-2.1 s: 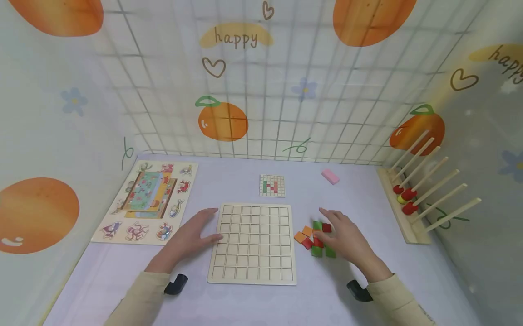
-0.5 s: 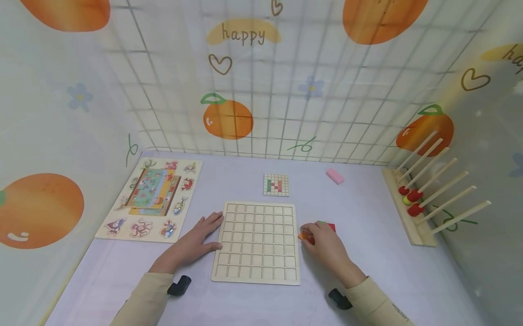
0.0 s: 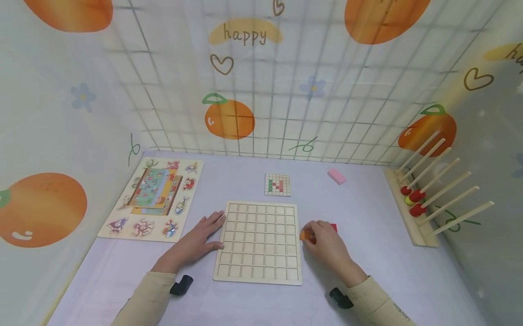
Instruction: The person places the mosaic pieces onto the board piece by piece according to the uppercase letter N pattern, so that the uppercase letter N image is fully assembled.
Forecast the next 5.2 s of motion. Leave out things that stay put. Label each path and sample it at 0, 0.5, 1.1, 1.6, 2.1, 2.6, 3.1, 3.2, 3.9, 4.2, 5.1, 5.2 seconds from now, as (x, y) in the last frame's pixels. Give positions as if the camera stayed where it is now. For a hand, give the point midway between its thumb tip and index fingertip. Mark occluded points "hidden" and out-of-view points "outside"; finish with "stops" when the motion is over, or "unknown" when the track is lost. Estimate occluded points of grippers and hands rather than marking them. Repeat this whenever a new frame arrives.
orange square mosaic tile: (303, 235) (304, 234) (304, 231) (293, 225) (278, 223) (270, 226) stops
right hand: (302, 236) (303, 235) (301, 230) (291, 224) (277, 222) (267, 225) (268, 227) (268, 227) (267, 227) (268, 227) (287, 225) (290, 225)

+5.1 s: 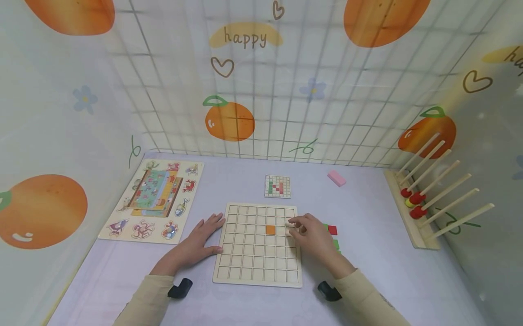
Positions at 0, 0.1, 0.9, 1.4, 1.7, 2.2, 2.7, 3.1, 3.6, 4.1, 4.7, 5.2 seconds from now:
right hand: (287, 227) (290, 227) (307, 228) (309, 229) (309, 230) (308, 230) (307, 230) (308, 228) (309, 227) (309, 227) (308, 228) (304, 230)

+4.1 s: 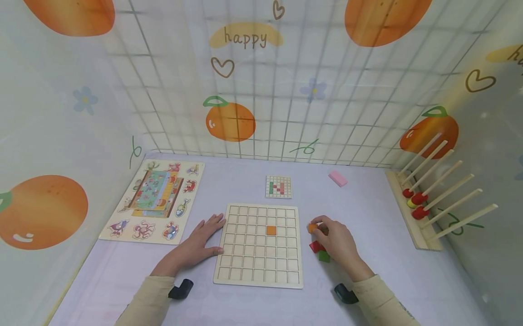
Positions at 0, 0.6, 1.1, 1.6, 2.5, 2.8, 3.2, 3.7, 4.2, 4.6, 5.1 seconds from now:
orange square mosaic tile: (311, 227) (310, 228) (307, 230) (299, 235) (281, 238) (274, 239) stops
right hand: (310, 227) (309, 228) (305, 231) (299, 234) (280, 238) (273, 240) (269, 240) (269, 241) (269, 241) (269, 242) (276, 240)

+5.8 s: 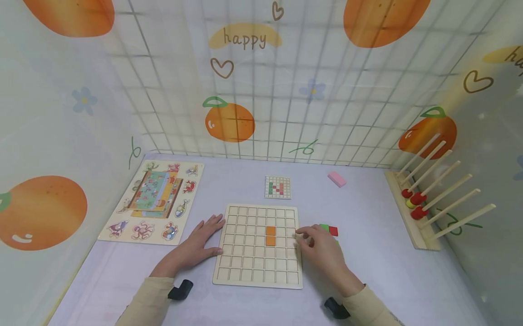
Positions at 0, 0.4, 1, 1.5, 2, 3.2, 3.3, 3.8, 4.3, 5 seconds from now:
orange square mosaic tile: hidden hidden (319, 234) (314, 233) (312, 234) (310, 233) (310, 233) (307, 234) (297, 240) (275, 248)
right hand: (296, 237) (313, 235) (316, 235) (309, 233) (309, 234) (308, 232) (307, 232) (304, 234) (294, 240) (273, 248)

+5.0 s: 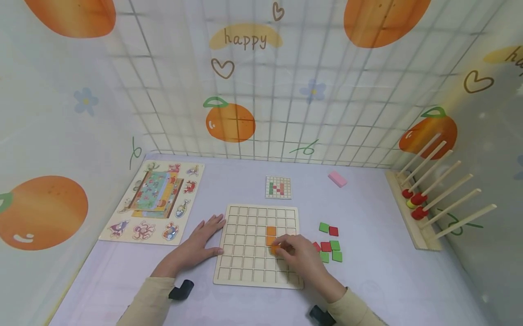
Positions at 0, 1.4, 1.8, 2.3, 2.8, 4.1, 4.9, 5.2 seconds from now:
right hand: (273, 248) (269, 251) (278, 249) (300, 244) (310, 245) stops

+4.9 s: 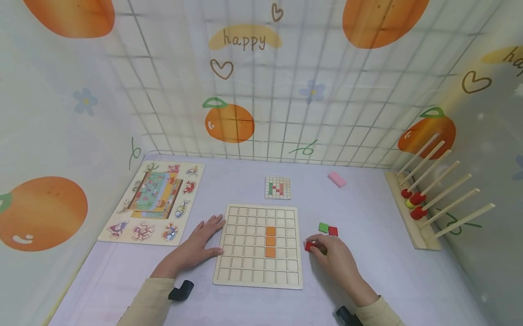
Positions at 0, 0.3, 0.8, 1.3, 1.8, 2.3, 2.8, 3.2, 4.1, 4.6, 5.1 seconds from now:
red square mosaic tile: (309, 245) (309, 244) (304, 246) (290, 253) (275, 259) (269, 263) stops
right hand: (306, 246) (306, 245) (300, 246) (288, 252) (274, 259) (267, 263) (268, 263) (268, 262) (284, 255) (306, 243) (323, 235)

